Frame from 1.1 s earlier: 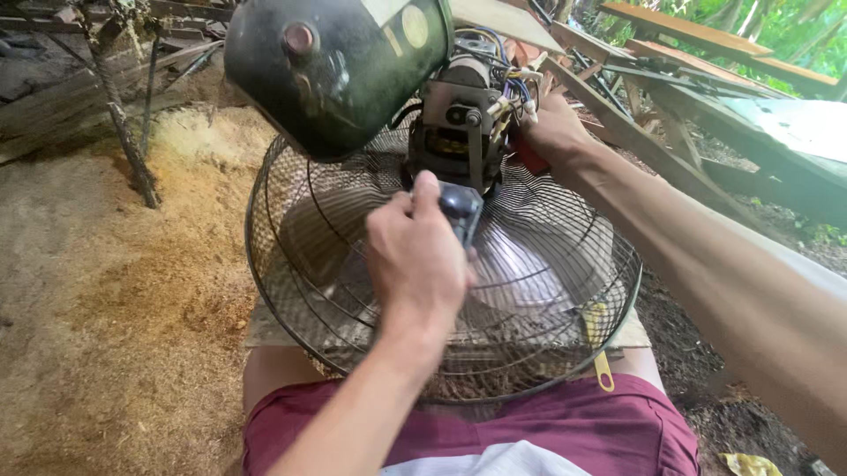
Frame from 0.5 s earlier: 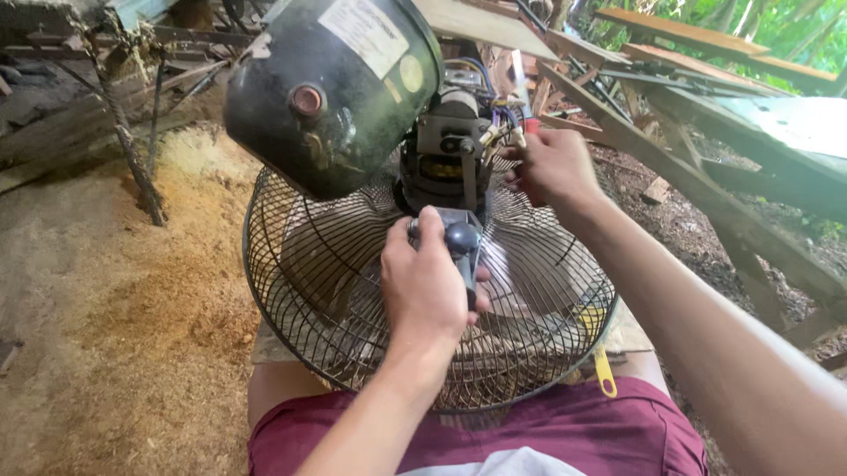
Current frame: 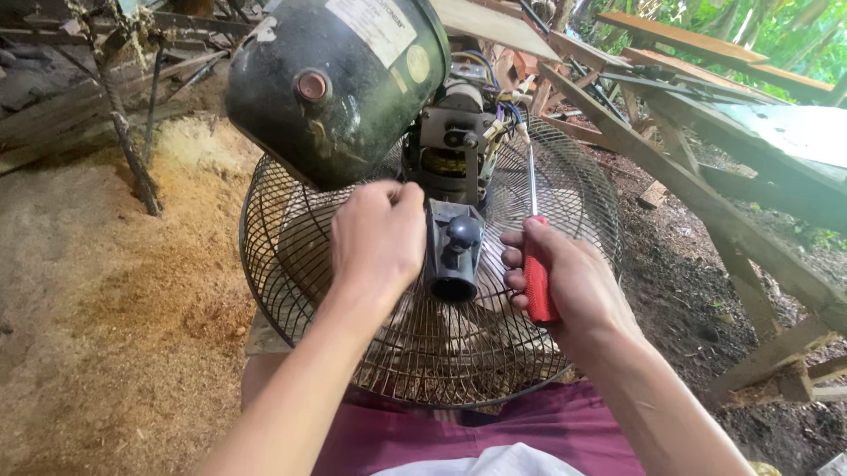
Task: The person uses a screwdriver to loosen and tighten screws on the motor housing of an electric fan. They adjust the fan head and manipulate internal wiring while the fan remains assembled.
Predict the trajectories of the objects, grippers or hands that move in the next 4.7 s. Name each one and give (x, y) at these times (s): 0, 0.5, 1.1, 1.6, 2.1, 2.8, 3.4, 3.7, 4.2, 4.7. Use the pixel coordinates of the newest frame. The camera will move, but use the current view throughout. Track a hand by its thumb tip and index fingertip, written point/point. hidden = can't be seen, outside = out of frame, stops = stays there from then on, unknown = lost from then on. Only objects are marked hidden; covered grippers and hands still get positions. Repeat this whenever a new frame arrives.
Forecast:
red-handled screwdriver: (536, 231) (516, 251) (523, 247) (550, 220) (536, 223) (534, 220) (564, 218) (510, 173) (445, 85) (427, 59)
dark plastic motor cover: (336, 82) (336, 82) (336, 82) (339, 62) (437, 47) (441, 48) (391, 38) stops
left hand: (411, 184)/(412, 227) (425, 193)/(443, 196) (401, 198)/(411, 187) (366, 112)/(379, 131) (379, 23)/(388, 6) (395, 74)/(382, 23) (380, 114)/(397, 96) (375, 135)/(393, 125) (399, 168)/(404, 158) (406, 157)/(408, 146)
right hand: (536, 222)/(507, 242) (519, 246)/(497, 256) (528, 238)/(504, 253) (558, 225)/(538, 236) (536, 222)/(521, 242) (552, 247)/(547, 221) (598, 247)/(584, 211) (543, 168)/(572, 140) (459, 18)/(469, 33) outside/(428, 5)

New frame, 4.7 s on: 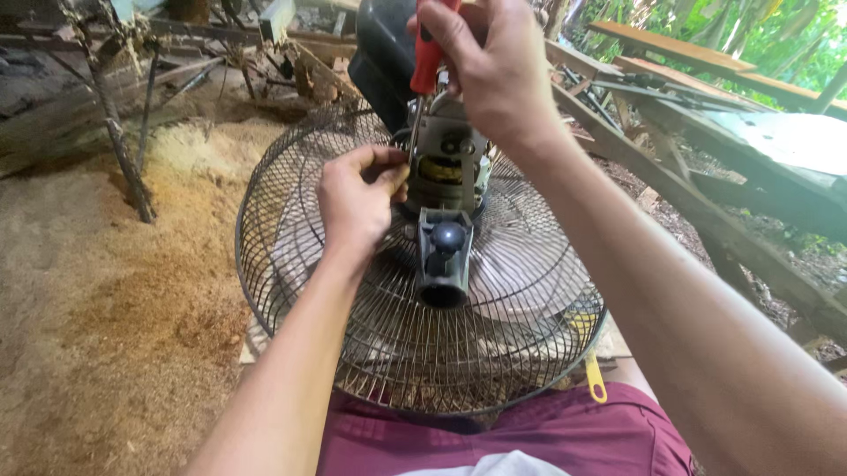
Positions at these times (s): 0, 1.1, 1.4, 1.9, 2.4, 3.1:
left hand: (403, 167)/(405, 157) (400, 166)/(404, 153) (400, 169)/(404, 155) (408, 179)/(403, 172) (405, 184)/(403, 175) (400, 188)/(404, 177)
right hand: (433, 10)/(426, 20) (415, 19)/outside (418, 17)/outside (399, 11)/outside (427, 1)/outside outside/(444, 10)

